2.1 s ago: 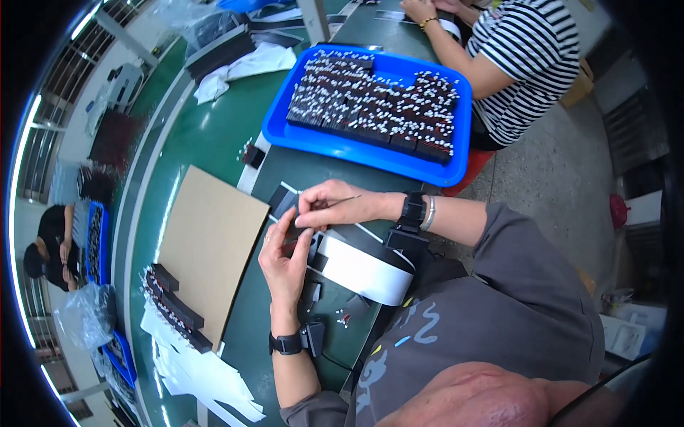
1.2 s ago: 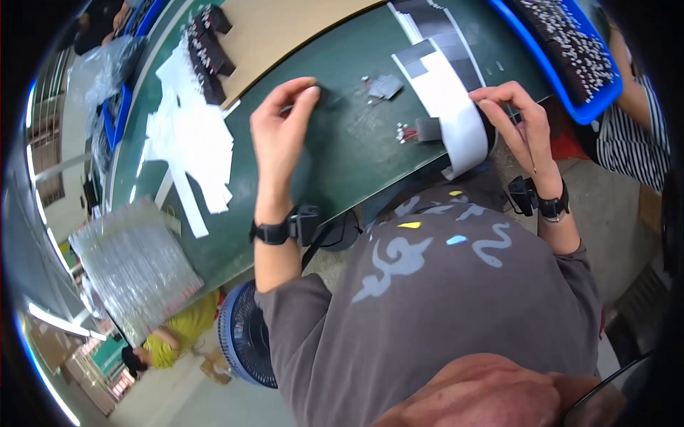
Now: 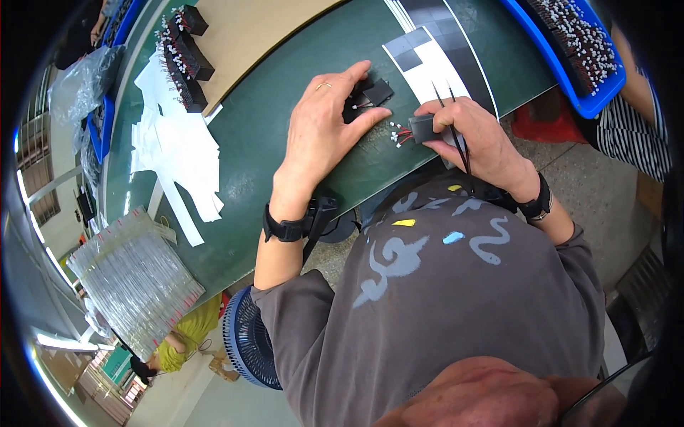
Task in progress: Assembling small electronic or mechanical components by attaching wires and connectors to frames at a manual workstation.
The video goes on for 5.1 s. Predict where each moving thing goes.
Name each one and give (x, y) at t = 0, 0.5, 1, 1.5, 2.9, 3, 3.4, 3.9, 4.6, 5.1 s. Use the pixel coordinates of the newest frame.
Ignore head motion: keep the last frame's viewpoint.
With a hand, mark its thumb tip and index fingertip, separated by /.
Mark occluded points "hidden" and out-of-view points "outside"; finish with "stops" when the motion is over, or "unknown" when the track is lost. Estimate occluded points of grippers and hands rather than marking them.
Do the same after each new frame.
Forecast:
black tweezers: (455, 137) (454, 142) (456, 135) (457, 135) (462, 131) (458, 128) (458, 125) (463, 130) (446, 148) (450, 137)
white backing strip with black stickers: (436, 77) (436, 77) (436, 77) (436, 77) (436, 77) (436, 77) (436, 77) (436, 77) (436, 77) (436, 91)
small flat black wired component: (375, 93) (378, 95) (368, 79) (357, 87) (333, 88) (371, 131) (379, 140) (390, 155) hidden hidden
left hand: (375, 108)/(368, 70) (365, 95)/(364, 80) (364, 94)/(364, 77) (344, 96)/(339, 70) (332, 98)/(328, 70) (342, 102)/(335, 74) (397, 166)/(387, 152) (402, 166)/(394, 145) (405, 144)/(412, 97) (332, 137)/(370, 94)
right hand: (432, 144)/(443, 128) (434, 149)/(443, 135) (433, 148)/(445, 131) (433, 148)/(448, 132) (436, 143)/(450, 125) (434, 143)/(448, 124) (433, 139)/(446, 121) (436, 144)/(449, 124) (420, 152)/(433, 127) (421, 145)/(435, 118)

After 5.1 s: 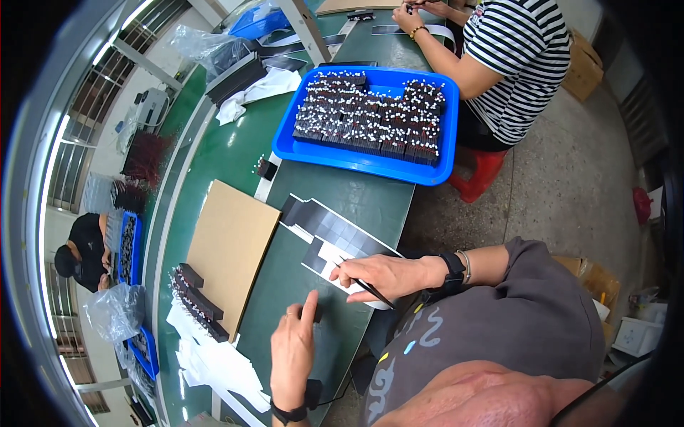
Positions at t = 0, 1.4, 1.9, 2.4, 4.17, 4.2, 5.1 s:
black tweezers: (367, 286) (370, 265) (376, 257) (364, 250) (368, 251) (370, 251) (370, 216)
white backing strip with black stickers: (340, 267) (356, 267) (361, 269) (359, 273) (297, 245) (300, 242) (285, 218)
stack of black wired components: (266, 169) (266, 169) (266, 169) (266, 169) (260, 171) (259, 176) (318, 246)
left hand: (309, 327)/(312, 292) (226, 296)/(205, 277) (331, 257)/(309, 235) (333, 260)/(312, 242) (270, 168)/(254, 161) (270, 169)/(257, 164) (338, 249)/(317, 227)
right hand: (354, 304)/(348, 285) (358, 268)/(356, 263) (355, 262)/(354, 254) (344, 257)/(347, 245) (355, 255)/(353, 249) (356, 254)/(354, 247) (337, 226)/(334, 222)

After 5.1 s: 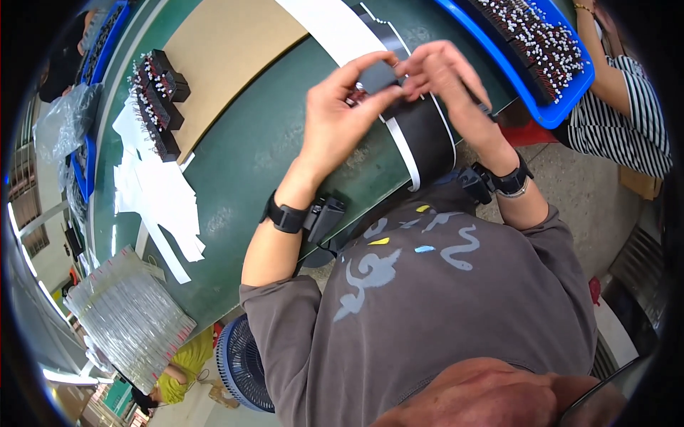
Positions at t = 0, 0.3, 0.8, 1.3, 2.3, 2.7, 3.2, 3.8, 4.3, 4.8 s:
black tweezers: (470, 94) (479, 86) (457, 52) (460, 58) (463, 58) (461, 43) (453, 33) (450, 56) (439, 59) (433, 63)
stack of black wired components: (376, 79) (347, 69) (374, 48) (383, 50) (382, 51) (385, 57) (388, 60) (390, 58) (389, 61) (390, 64)
black square sticker: hidden hidden (411, 74) (409, 68) (409, 71) (399, 66) (395, 59) stops
black square sticker: hidden hidden hidden hidden hidden hidden hidden outside (407, 18) (408, 18)
left hand: (396, 98)/(384, 56) (370, 83)/(359, 51) (394, 62)/(384, 36) (399, 68)/(392, 41) (396, 67)/(390, 40) (400, 74)/(391, 45) (401, 77)/(393, 49) stops
right hand: (422, 73)/(416, 65) (446, 76)/(436, 75) (413, 57)/(428, 66) (411, 63)/(427, 70) (412, 68)/(428, 75) (439, 37)/(445, 57) (433, 22)/(438, 44) (426, 45)/(425, 41) (403, 57)/(417, 56) (402, 63)/(421, 62)

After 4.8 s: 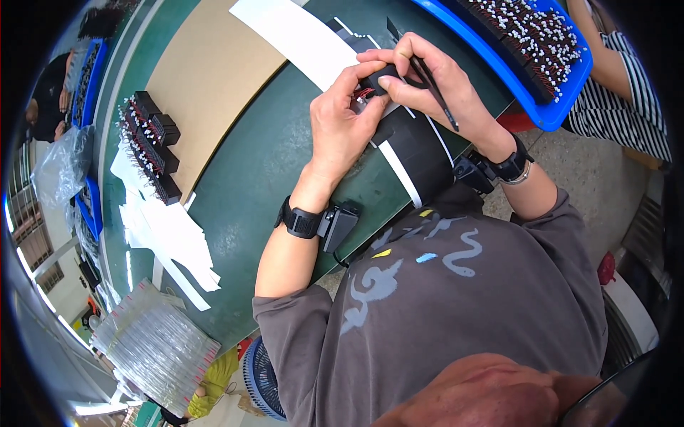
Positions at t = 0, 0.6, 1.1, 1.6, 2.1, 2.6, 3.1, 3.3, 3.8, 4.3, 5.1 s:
black tweezers: (424, 75) (426, 72) (464, 56) (449, 52) (450, 52) (450, 52) (443, 59) (450, 61) (461, 79) (468, 84) (457, 75)
black square sticker: (391, 27) (387, 25) (380, 45) (383, 74) (391, 75) (392, 70) (384, 73) (385, 75) (382, 80) (390, 77) (384, 78)
left hand: (388, 95)/(379, 65) (387, 94)/(379, 65) (389, 89)/(376, 59) (393, 92)/(381, 61) (398, 99)/(379, 56) (405, 105)/(378, 55) (395, 93)/(376, 55) (395, 93)/(382, 60) (390, 97)/(384, 63) (391, 98)/(384, 68) unknown
right hand: (391, 78)/(411, 76) (392, 79)/(410, 74) (451, 41)/(431, 36) (426, 44)/(430, 54) (427, 41)/(428, 49) (429, 42)/(431, 54) (423, 48)/(432, 60) (426, 52)/(435, 63) (428, 77)/(430, 71) (438, 79)/(448, 83) (430, 69)/(435, 76)

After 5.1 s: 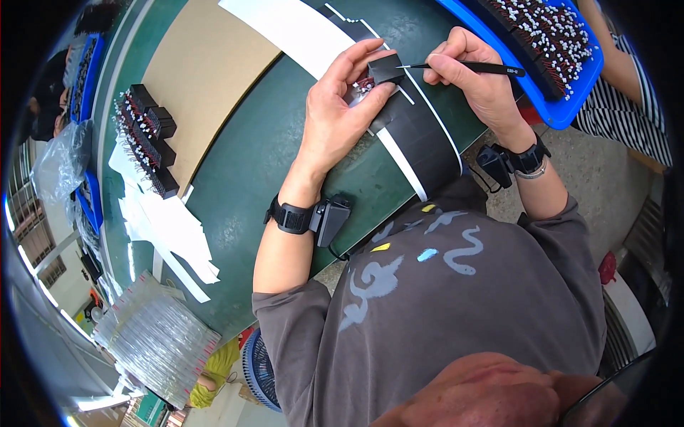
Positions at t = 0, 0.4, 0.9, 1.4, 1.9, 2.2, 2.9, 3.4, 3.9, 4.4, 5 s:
black tweezers: (464, 67) (464, 68) (463, 70) (463, 72) (484, 77) (433, 117) (468, 85) (491, 78) (479, 72) stops
stack of black wired components: (383, 72) (382, 72) (383, 72) (384, 76) (386, 71) (384, 74) (388, 74) (390, 82) (392, 85) stops
black square sticker: (386, 68) (386, 69) (385, 69) (388, 71) (388, 69) (389, 70) (390, 73) (392, 80) (395, 83) stops

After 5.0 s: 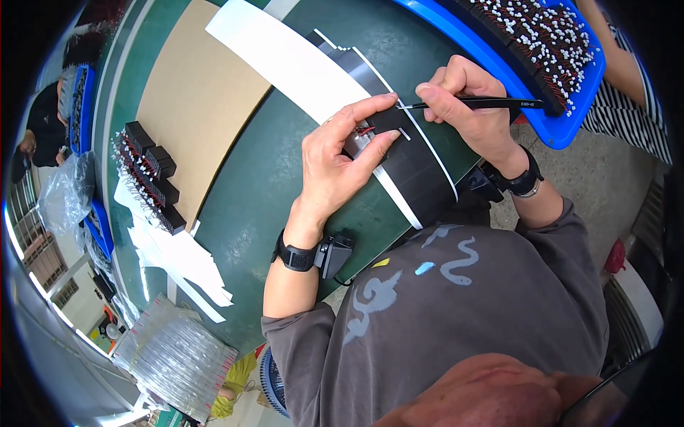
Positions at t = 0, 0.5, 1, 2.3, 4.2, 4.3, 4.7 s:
black tweezers: (474, 102) (471, 102) (469, 98) (463, 99) (470, 160) (460, 158) (461, 126)
left hand: (393, 137)/(385, 97) (394, 135)/(388, 99) (391, 136)/(384, 100) (390, 132)/(381, 94) (392, 131)/(377, 89) (392, 131)/(373, 86) (389, 128)/(373, 84)
right hand: (423, 90)/(445, 104) (420, 88)/(442, 101) (418, 88)/(440, 99) (418, 94)/(433, 102) (431, 132)/(414, 111) (420, 158)/(401, 128) (411, 115)/(397, 90)

